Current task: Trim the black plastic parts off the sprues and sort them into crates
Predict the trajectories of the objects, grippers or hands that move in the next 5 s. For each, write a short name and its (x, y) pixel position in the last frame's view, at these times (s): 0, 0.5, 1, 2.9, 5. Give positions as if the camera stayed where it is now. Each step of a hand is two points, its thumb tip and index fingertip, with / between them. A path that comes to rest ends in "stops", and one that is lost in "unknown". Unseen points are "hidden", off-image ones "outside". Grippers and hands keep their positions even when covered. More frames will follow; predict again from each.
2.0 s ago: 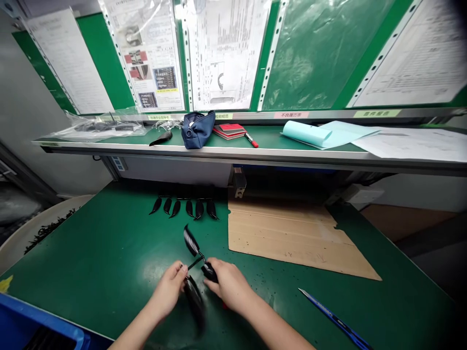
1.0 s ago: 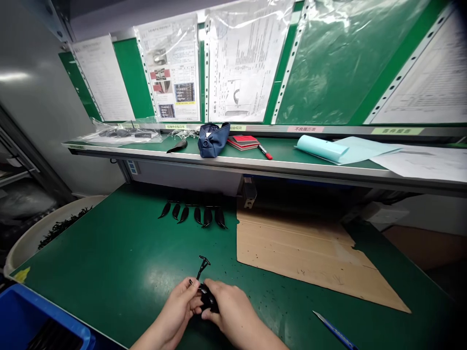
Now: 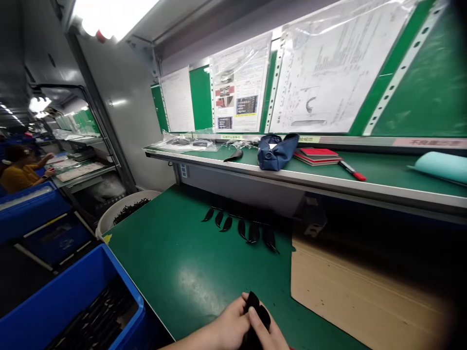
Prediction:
pair of long black plastic parts: (255, 319) outside outside outside hidden
pair of short black plastic parts: (269, 322) (274, 330) (274, 330) (274, 330) hidden
left hand: (259, 308)/(261, 309) outside outside outside/(292, 342) unknown
right hand: (256, 308)/(245, 299) outside outside outside unknown

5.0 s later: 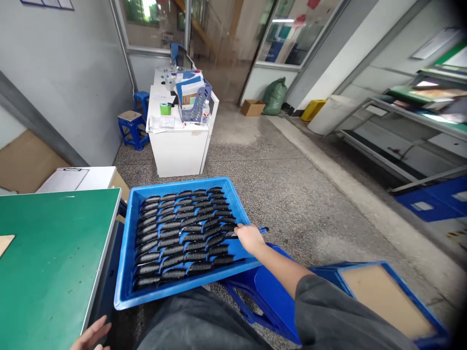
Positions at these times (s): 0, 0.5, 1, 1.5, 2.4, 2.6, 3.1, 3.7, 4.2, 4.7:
blue utility knife: (250, 231) (252, 239) outside hidden hidden hidden hidden hidden hidden hidden
pair of long black plastic parts: (221, 236) (221, 247) hidden hidden hidden hidden hidden hidden hidden hidden
right hand: (238, 239)/(239, 233) (236, 246)/(238, 241) outside unknown

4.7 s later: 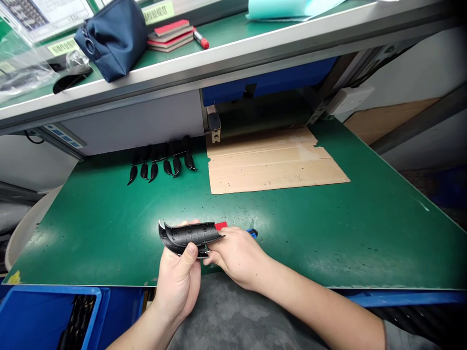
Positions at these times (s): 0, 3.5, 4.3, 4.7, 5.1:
blue utility knife: (247, 235) hidden hidden hidden (260, 242)
red sanding pad: (221, 227) (221, 227) hidden hidden (190, 213)
black plastic sprue: (139, 163) (139, 163) (141, 163) (124, 181) (137, 238)
pair of long black plastic parts: (139, 173) (139, 173) (145, 172) (131, 200) (126, 276)
pair of short black plastic parts: (141, 155) (141, 155) (132, 160) (125, 164) (152, 212)
left hand: (193, 240)/(183, 219) (42, 278)/(39, 276) (133, 158)/(130, 160) (116, 175)/(117, 173) (146, 225)/(146, 226)

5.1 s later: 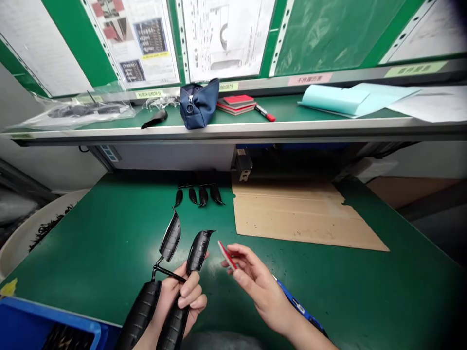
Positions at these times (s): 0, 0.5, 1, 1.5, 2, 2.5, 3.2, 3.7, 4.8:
red sanding pad: (228, 256) (241, 289) (243, 311) (245, 286) (259, 266) (233, 270) (206, 274) (233, 279) (243, 300)
black plastic sprue: (169, 272) (208, 320) (213, 308) (216, 293) (220, 291) (220, 305) (185, 289) (181, 309) (200, 316)
pair of long black plastic parts: (155, 321) outside outside outside outside outside outside outside outside
pair of short black plastic parts: (185, 244) (221, 275) (230, 269) (233, 260) (236, 261) (239, 274) (203, 248) (202, 265) (221, 275)
left hand: (190, 262)/(195, 265) (218, 297)/(230, 325) (225, 292)/(235, 310) (227, 283)/(234, 299) (232, 280)/(234, 295) (221, 279)/(220, 263) (198, 269)/(214, 263) (196, 287)/(208, 300) (213, 293)/(222, 304)
right hand: (238, 267)/(230, 248) (248, 313)/(229, 290) (252, 319)/(230, 299) (257, 299)/(236, 285) (254, 274)/(246, 273) (248, 270)/(245, 261) (209, 291)/(207, 271) (234, 291)/(227, 264) (241, 293)/(229, 297)

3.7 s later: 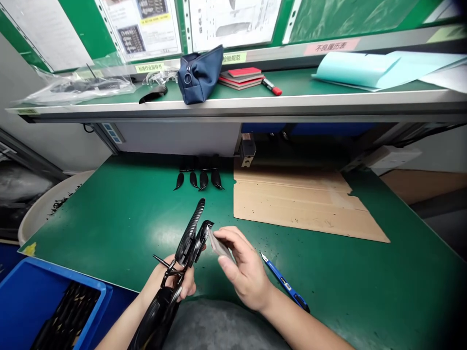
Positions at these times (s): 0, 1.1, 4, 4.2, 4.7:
red sanding pad: (221, 249) (227, 266) hidden hidden (237, 249)
black plastic sprue: (170, 268) (188, 277) (177, 264) (150, 243) (172, 261)
pair of long black plastic parts: (155, 319) (172, 328) (177, 271) (143, 270) (153, 289)
pair of short black plastic parts: (194, 236) (211, 246) (203, 247) (211, 262) (223, 272)
left hand: (187, 255)/(198, 266) (203, 261)/(211, 271) (174, 242)/(170, 254) (145, 232)/(148, 246) (161, 249)/(162, 260)
right hand: (221, 259)/(217, 236) (228, 261)/(216, 263) (209, 275)/(209, 263) (212, 275)/(209, 259) (223, 285)/(222, 268)

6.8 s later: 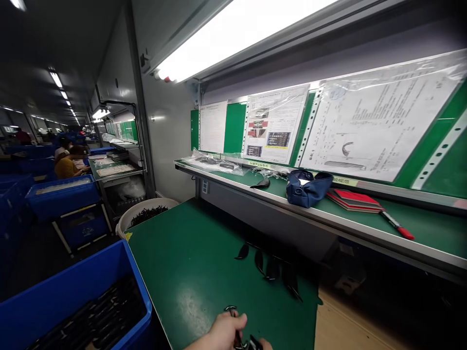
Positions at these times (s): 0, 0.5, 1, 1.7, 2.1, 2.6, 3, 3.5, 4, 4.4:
black plastic sprue: (233, 316) (167, 226) hidden hidden hidden hidden hidden hidden hidden hidden
left hand: (244, 316)/(243, 321) (223, 282)/(220, 277) outside outside outside outside unknown

